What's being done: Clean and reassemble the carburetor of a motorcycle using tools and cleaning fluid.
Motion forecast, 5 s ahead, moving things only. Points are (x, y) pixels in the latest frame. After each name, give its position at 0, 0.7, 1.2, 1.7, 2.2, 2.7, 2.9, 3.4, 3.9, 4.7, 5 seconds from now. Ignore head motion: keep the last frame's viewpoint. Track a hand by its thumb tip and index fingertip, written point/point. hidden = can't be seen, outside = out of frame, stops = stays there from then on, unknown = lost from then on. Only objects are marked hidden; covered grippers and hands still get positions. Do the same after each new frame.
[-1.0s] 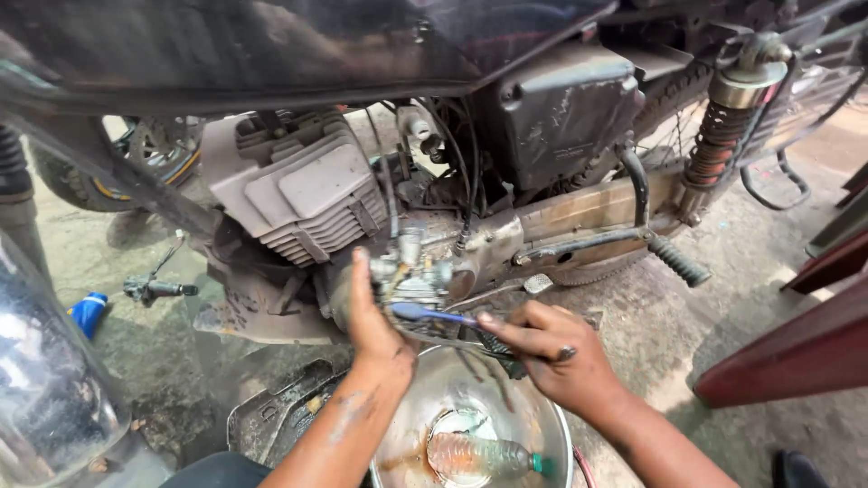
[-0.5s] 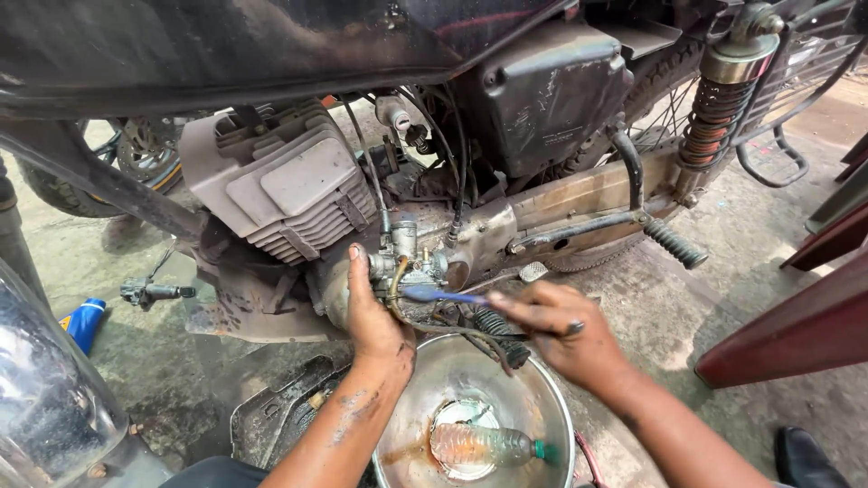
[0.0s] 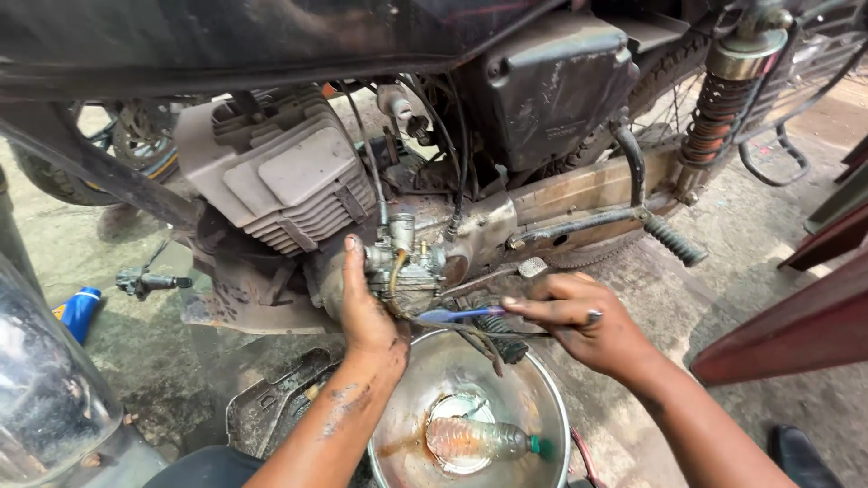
silver carburetor with hoses: (406, 267) (413, 264) (419, 258) (420, 265) (401, 274) (392, 276) (387, 275) (386, 277) (382, 277) (418, 253) (418, 253)
blue toothbrush: (483, 312) (477, 309) (498, 301) (515, 294) (508, 294) (506, 292) (514, 273) (500, 280) (482, 304) (432, 436) (432, 436)
left hand: (351, 240)/(386, 234) (359, 247)/(393, 241) (374, 242)/(407, 251) (360, 243)/(403, 238) (344, 249)/(380, 241) (333, 244)/(397, 244) (335, 241)/(404, 244) (331, 245)/(401, 249) (329, 244)/(399, 244) (41, 389)/(83, 362) outside
right hand: (519, 321)/(492, 310) (541, 319)/(509, 294) unknown

